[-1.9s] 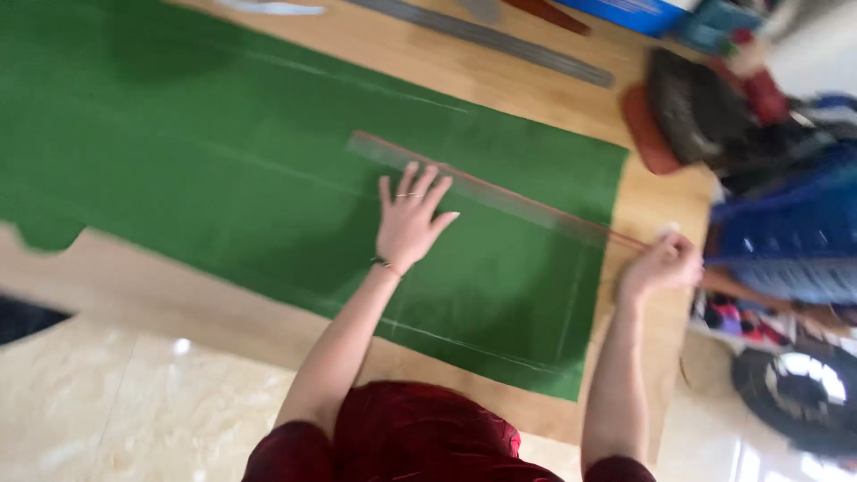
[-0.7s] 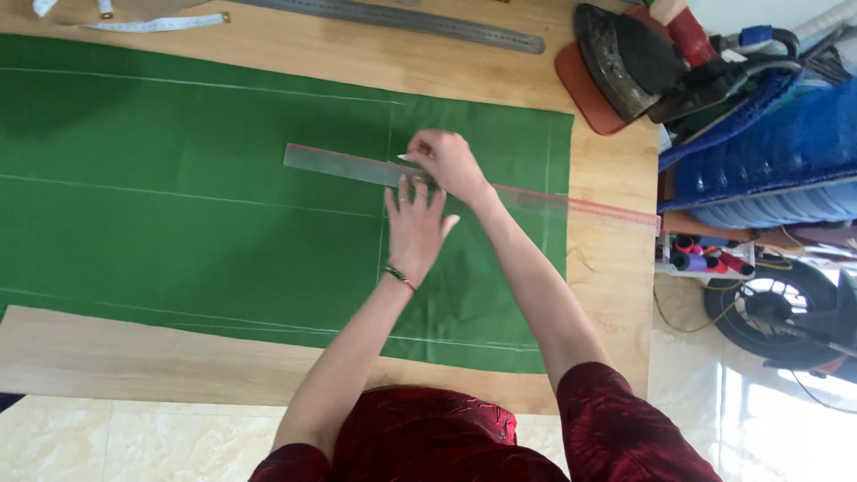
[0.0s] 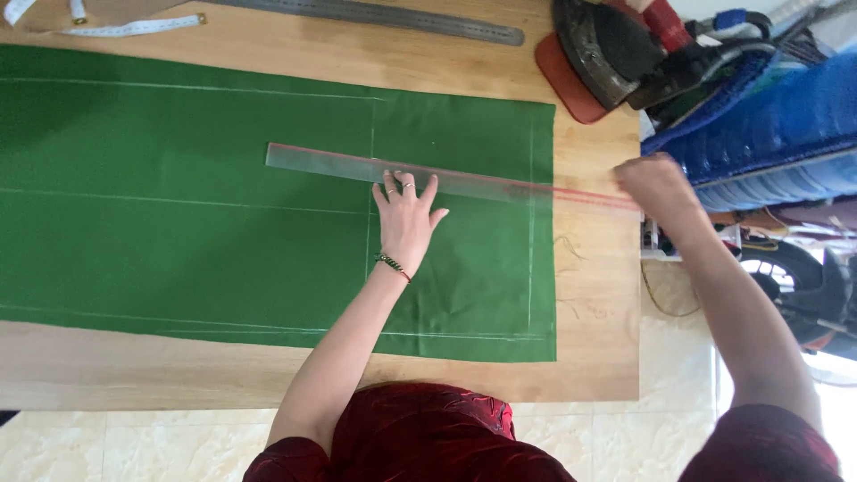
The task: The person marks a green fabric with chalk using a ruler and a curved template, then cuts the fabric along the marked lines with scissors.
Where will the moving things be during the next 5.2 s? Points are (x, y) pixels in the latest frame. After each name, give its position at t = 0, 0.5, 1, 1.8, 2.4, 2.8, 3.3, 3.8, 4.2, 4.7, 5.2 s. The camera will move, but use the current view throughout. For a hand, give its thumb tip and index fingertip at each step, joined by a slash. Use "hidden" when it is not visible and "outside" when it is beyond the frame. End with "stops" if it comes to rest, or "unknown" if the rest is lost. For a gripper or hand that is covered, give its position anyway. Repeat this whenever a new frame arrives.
clear plastic ruler with red edge: (453, 182) (453, 185) (404, 379) (109, 276) (118, 185) (202, 139) (199, 138) (201, 141) (201, 140) (207, 131) (249, 19)
white tailor's chalk: (497, 216) (528, 338) (440, 358) (195, 412) (284, 355) (305, 332) (382, 246) (440, 163) (442, 233) (357, 318) (343, 316)
left hand: (444, 211)/(431, 179) (429, 197)/(414, 177) (374, 375)/(367, 358) (143, 288)/(180, 278) (165, 164)/(143, 175) (261, 142)/(231, 131) (256, 138)/(231, 130) (257, 140)/(236, 131) (258, 139)/(236, 131) (244, 144)/(225, 138) (253, 39)/(269, 33)
right hand: (620, 184)/(617, 186) (531, 342)/(533, 340) (429, 422)/(440, 421) (198, 412)/(209, 408) (285, 357)/(288, 355) (299, 334)/(307, 322) (379, 250)/(386, 247) (439, 166)/(442, 162) (445, 229)/(445, 229) (354, 319)/(357, 314) (340, 317)/(344, 313)

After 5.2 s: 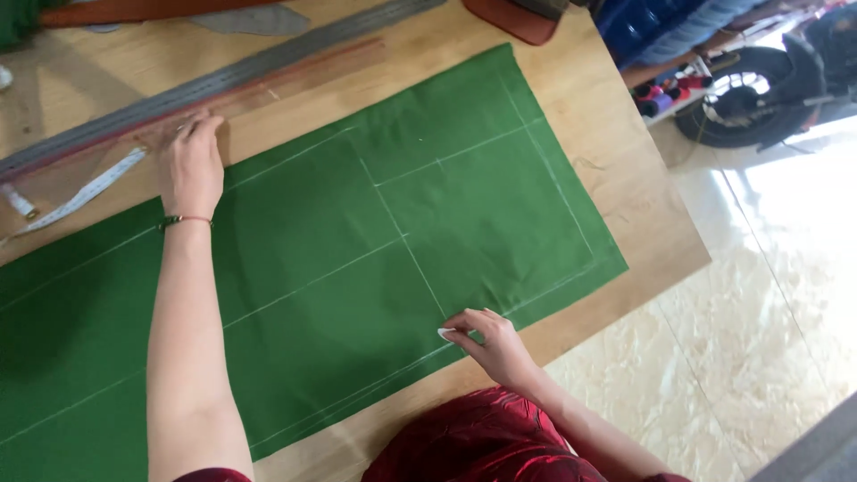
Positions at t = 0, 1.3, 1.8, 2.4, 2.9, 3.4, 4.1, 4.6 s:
clear plastic ruler with red edge: (194, 118) (251, 118) (251, 118) (180, 130) (293, 197) (571, 132) (632, 298) (639, 287)
white tailor's chalk: (446, 333) (469, 392) (414, 152) (368, 88) (489, 220) (672, 404) (606, 341) (614, 326)
right hand: (444, 335)/(445, 330) (472, 397)/(460, 386) (412, 151)/(417, 149) (352, 92)/(354, 83) (491, 212)/(498, 222) (661, 403)/(667, 393) (603, 338)/(600, 341) (615, 323)/(612, 326)

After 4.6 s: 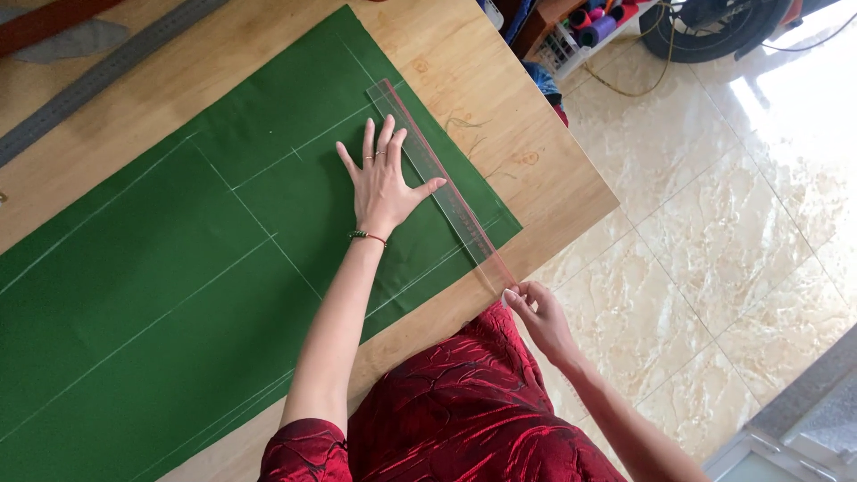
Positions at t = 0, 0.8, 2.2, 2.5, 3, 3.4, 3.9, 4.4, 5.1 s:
clear plastic ruler with red edge: (489, 261) (481, 248) (482, 254) (478, 250) (482, 252) (484, 254) (485, 261) (480, 251) (467, 251)
white tailor's chalk: (508, 296) (519, 268) (400, 96) (450, 175) (534, 309) (500, 257) (416, 110) (398, 87) (501, 321)
left hand: (444, 181)/(402, 131) (444, 180)/(402, 132) (452, 199)/(406, 118) (444, 196)/(404, 120) (444, 198)/(406, 121) (447, 200)/(417, 134) stops
right hand: (505, 293)/(509, 296) (514, 268)/(514, 261) (405, 85)/(403, 93) (468, 194)/(472, 195) (531, 308)/(530, 300) (508, 257)/(508, 255) (412, 104)/(414, 105) (398, 80)/(401, 84) (504, 317)/(510, 326)

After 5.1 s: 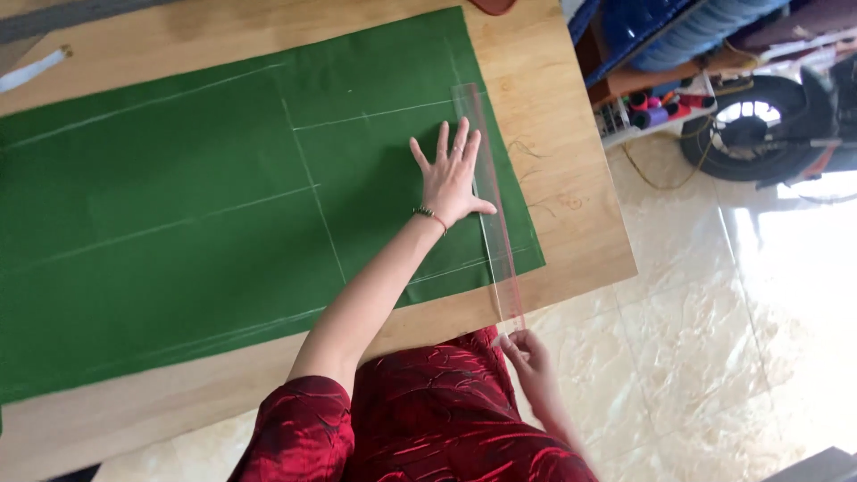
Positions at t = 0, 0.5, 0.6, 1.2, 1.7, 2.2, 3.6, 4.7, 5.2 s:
clear plastic ruler with red edge: (502, 261) (420, 153) (376, 140) (187, 35) stops
white tailor's chalk: (498, 341) (461, 222) (415, 180) outside outside outside outside (479, 194) (437, 61)
grey French curve template: outside outside outside outside outside outside outside (397, 211) (370, 89)
left hand: (493, 216)/(477, 132) (364, 298)/(327, 260) (346, 315)/(304, 278) (310, 329)/(281, 304) (301, 322)/(281, 298) (301, 321)/(282, 298) (302, 317)/(281, 294) (318, 177)/(304, 169) (348, 133)/(317, 101)
right hand: (503, 339)/(504, 349) (464, 225)/(476, 228) (416, 178)/(433, 180) outside outside outside outside (478, 198)/(481, 186) (431, 59)/(444, 63)

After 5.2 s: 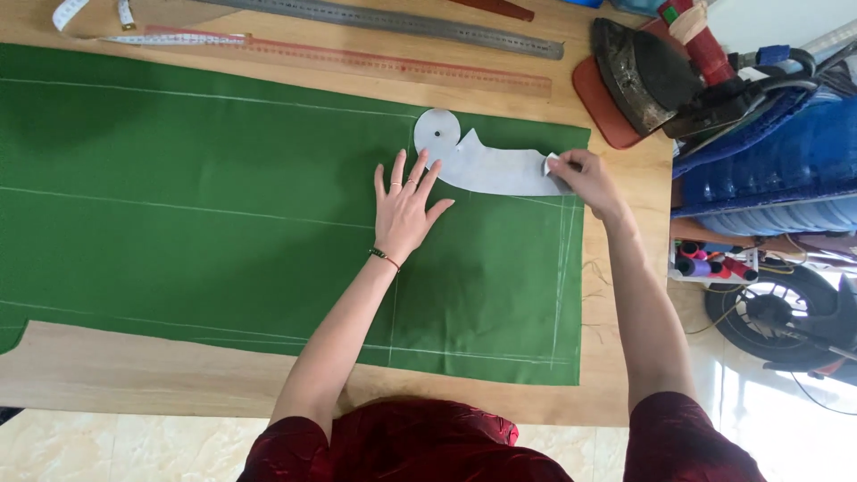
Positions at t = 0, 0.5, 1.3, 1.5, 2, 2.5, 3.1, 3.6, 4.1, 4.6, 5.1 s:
white tailor's chalk: (549, 165) (572, 181) (568, 182) (571, 182) (569, 182) (571, 178) (570, 176) (403, 178) (416, 116) (471, 146) (526, 176)
grey French curve template: (485, 167) (486, 165) (485, 165) (485, 164) (486, 165) (485, 164) (486, 164) (500, 164) (502, 163) (494, 162) (494, 165)
left hand: (454, 200)/(439, 163) (453, 197)/(438, 158) (455, 200)/(438, 160) (455, 199)/(439, 161) (454, 199)/(441, 162) (454, 199)/(441, 163) (446, 183)/(440, 165) (469, 156)/(467, 159) (462, 164)/(455, 152) (470, 155)/(452, 154) (474, 165)/(465, 164)
right hand: (546, 162)/(553, 169) (575, 177)/(579, 185) (570, 179)/(576, 187) (571, 180)/(578, 187) (569, 178)/(576, 186) (571, 175)/(577, 183) (569, 173)/(577, 179) (402, 175)/(407, 176) (412, 118)/(415, 118) (440, 180)/(428, 167) (513, 177)/(527, 173)

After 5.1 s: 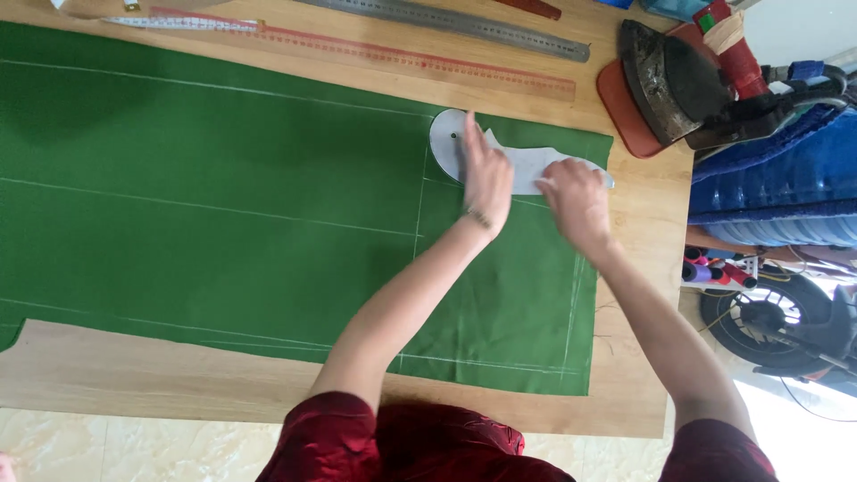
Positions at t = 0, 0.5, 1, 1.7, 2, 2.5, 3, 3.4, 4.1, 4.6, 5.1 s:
white tailor's chalk: (545, 182) (571, 164) (544, 146) (506, 134) (494, 321) (431, 357) (430, 364) (243, 385) (149, 365) (231, 193) (331, 14)
grey French curve template: (514, 170) (514, 167) (507, 150) (491, 58) stops
left hand: (495, 169)/(484, 168) (479, 319)/(473, 275) (378, 364)/(350, 324) (369, 357)/(348, 325) (388, 384)/(376, 361) (344, 347)/(313, 317) (189, 319)/(148, 297) outside outside outside outside
right hand: (532, 182)/(546, 178) (555, 173)/(557, 166) (540, 141)/(554, 147) (505, 132)/(516, 134) (493, 322)/(503, 327) (430, 358)/(439, 359) (428, 366)/(437, 366) (240, 389)/(250, 387) (140, 373)/(161, 363) (230, 193)/(241, 195) (330, 19)/(353, 29)

